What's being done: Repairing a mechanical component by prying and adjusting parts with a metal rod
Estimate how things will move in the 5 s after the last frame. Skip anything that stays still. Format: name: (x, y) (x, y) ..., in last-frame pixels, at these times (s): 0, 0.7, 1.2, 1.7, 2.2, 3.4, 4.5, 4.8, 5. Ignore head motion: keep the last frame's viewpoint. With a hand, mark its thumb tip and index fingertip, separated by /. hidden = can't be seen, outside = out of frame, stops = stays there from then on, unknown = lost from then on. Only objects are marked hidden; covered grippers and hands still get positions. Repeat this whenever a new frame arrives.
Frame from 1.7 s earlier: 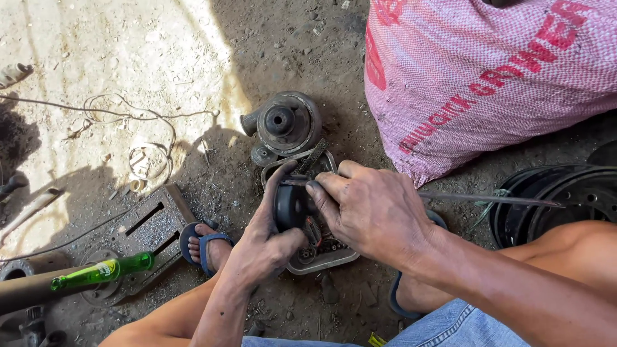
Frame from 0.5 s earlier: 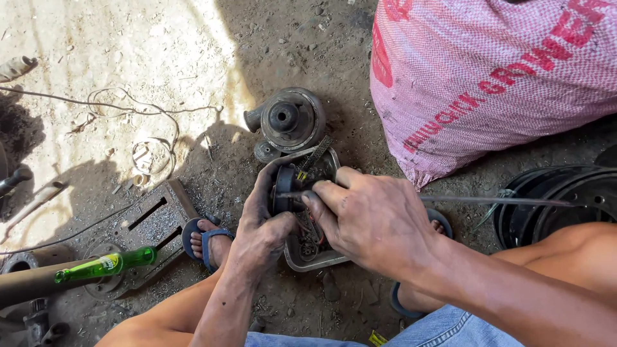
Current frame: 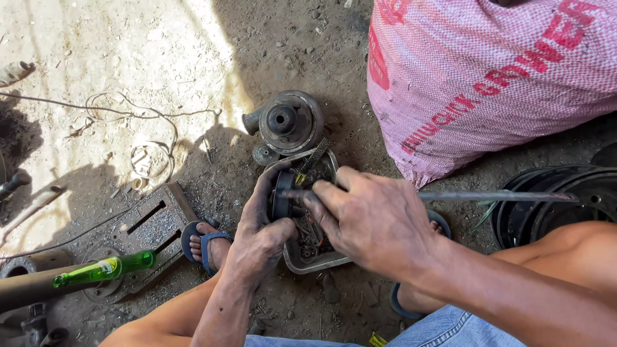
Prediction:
black round pulley wheel: (283, 195) (243, 179) (162, 179) (166, 180) (174, 171) (292, 202) (282, 206) stops
long flat metal rod: (429, 196) (445, 170) (432, 201) (416, 192) (399, 158) (446, 154) (441, 205) stops
left hand: (288, 229)/(294, 166) (258, 210)/(239, 151) (190, 211)/(159, 152) (186, 207)/(170, 149) (202, 198)/(169, 145) (310, 240)/(296, 174) (273, 201)/(291, 175) (272, 199)/(286, 177) (270, 196)/(286, 177)
right hand: (305, 203)/(329, 202) (352, 160)/(360, 150) (372, 193)/(377, 193) (362, 191)/(359, 189) (353, 165)/(358, 175) (352, 190)/(337, 166) (315, 209)/(295, 190) (313, 211)/(294, 189) (310, 210)/(291, 186)

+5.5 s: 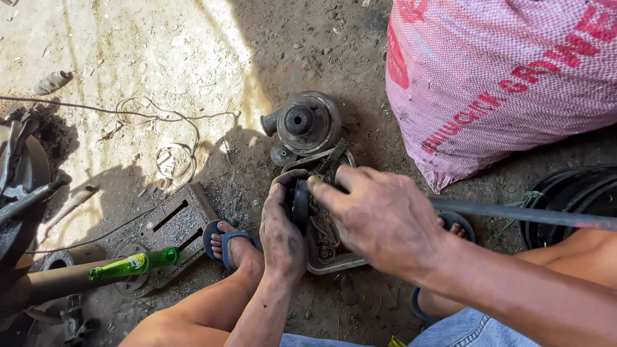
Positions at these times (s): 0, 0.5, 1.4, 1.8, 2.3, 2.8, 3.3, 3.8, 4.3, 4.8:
black round pulley wheel: (301, 203) (297, 199) (287, 200) (293, 201) (307, 209) (306, 208) (301, 206) (307, 208) (300, 207) (307, 208)
long flat metal rod: (463, 207) (458, 219) (458, 204) (460, 181) (456, 201) (453, 203) (451, 217) (447, 207) (447, 218) (448, 208)
left hand: (276, 188)/(303, 174) (273, 188)/(293, 173) (261, 178)/(288, 173) (267, 184)/(291, 172) (265, 185)/(311, 176) (270, 188)/(308, 179) (267, 188)/(303, 179) (276, 187)/(306, 179) (269, 186)/(303, 179) (276, 188)/(306, 182)
right hand: (332, 211)/(310, 183) (333, 222)/(305, 191) (336, 215)/(318, 190) (346, 197)/(335, 173) (333, 207)/(320, 187) (328, 202)/(319, 181) (330, 214)/(317, 193) (328, 203)/(317, 183) (331, 224)/(314, 201) (336, 208)/(317, 185)

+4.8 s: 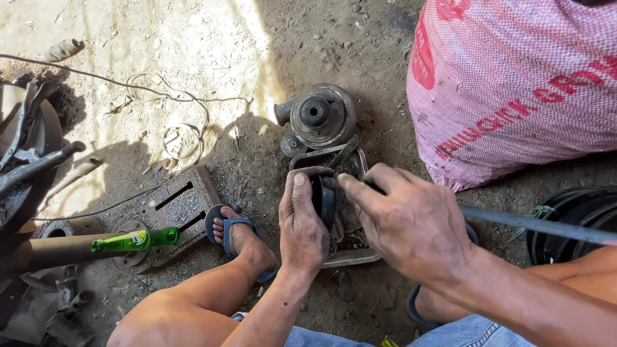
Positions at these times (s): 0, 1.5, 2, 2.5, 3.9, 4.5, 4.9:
long flat metal rod: (474, 213) (481, 210) (477, 217) (476, 215) (476, 224) (472, 220) (472, 230)
left hand: (296, 177)/(325, 175) (300, 179)/(339, 174) (296, 175)/(338, 174) (298, 175)/(339, 175) (300, 178)/(333, 170) (293, 172)/(334, 174) (286, 174)/(329, 175)
right hand: (356, 204)/(339, 178) (354, 200)/(345, 179) (350, 209)/(341, 187) (354, 205)/(342, 183) (353, 214)/(341, 192) (354, 215)/(337, 189) (354, 224)/(332, 197)

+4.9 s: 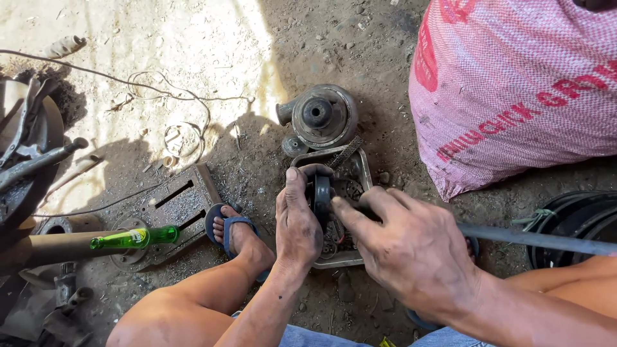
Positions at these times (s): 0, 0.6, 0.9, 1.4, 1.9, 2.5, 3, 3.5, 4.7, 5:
black round pulley wheel: (321, 198) (319, 196) (316, 195) (307, 193) (305, 188) (316, 194) (321, 197) (318, 197) stops
long flat metal rod: (475, 231) (474, 226) (472, 223) (471, 206) (484, 200) (502, 189) (481, 211) (476, 211) (471, 207) (470, 212)
left hand: (289, 172)/(331, 175) (294, 173)/(327, 178) (293, 170)/(302, 167) (309, 189)/(302, 163) (271, 159)/(303, 170) (293, 167)/(324, 150) (285, 178)/(332, 163) (281, 174)/(324, 165) (279, 170)/(323, 168) (276, 169)/(321, 167)
right hand: (356, 223)/(335, 196) (351, 221)/(335, 196) (351, 222)/(331, 198) (346, 234)/(326, 211) (372, 208)/(349, 186) (383, 175)/(371, 155) (358, 200)/(343, 181) (354, 202)/(335, 174) (352, 199)/(332, 175) (347, 203)/(328, 184)

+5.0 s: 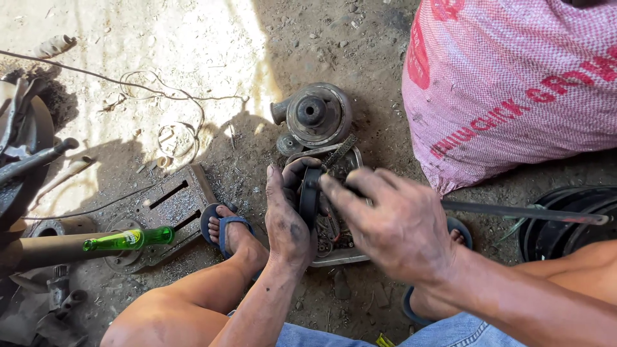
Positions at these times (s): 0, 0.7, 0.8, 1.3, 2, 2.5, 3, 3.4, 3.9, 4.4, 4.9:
long flat metal rod: (462, 207) (458, 202) (457, 201) (455, 209) (452, 206) (452, 207) (454, 198) (452, 211) (453, 202) (449, 189) (452, 199)
left hand: (270, 168)/(315, 165) (270, 169)/(316, 168) (271, 168)/(315, 166) (274, 169)/(316, 168) (271, 167)/(312, 166) (273, 167)/(313, 168) (273, 167)/(313, 166) (271, 167)/(312, 166) (280, 167)/(314, 167) (296, 161)/(312, 161) (299, 165)/(308, 175)
right hand: (340, 200)/(321, 182) (344, 199)/(321, 180) (347, 198)/(321, 176) (345, 210)/(318, 186) (340, 205)/(316, 184) (342, 212)/(314, 191) (346, 196)/(321, 178) (342, 211)/(317, 193) (343, 206)/(317, 185) (347, 184)/(331, 165) (335, 194)/(325, 173)

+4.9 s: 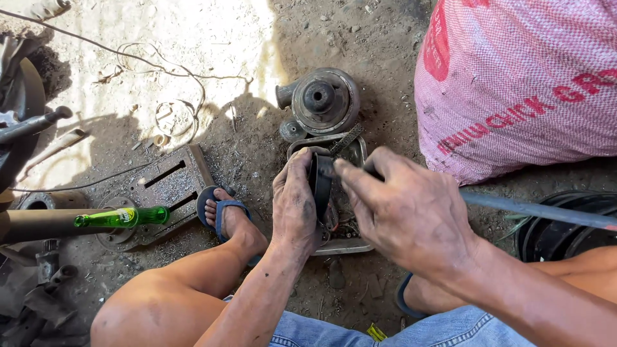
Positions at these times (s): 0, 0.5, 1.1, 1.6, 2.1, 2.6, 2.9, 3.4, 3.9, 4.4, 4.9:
right hand: (346, 185)/(337, 162) (348, 190)/(335, 169) (352, 191)/(333, 172) (347, 192)/(329, 173) (350, 194)/(330, 173) (349, 193)/(331, 171) (350, 193)/(330, 172) (350, 196)/(330, 176) (349, 202)/(329, 179) (349, 191)/(328, 169) (345, 200)/(327, 177)

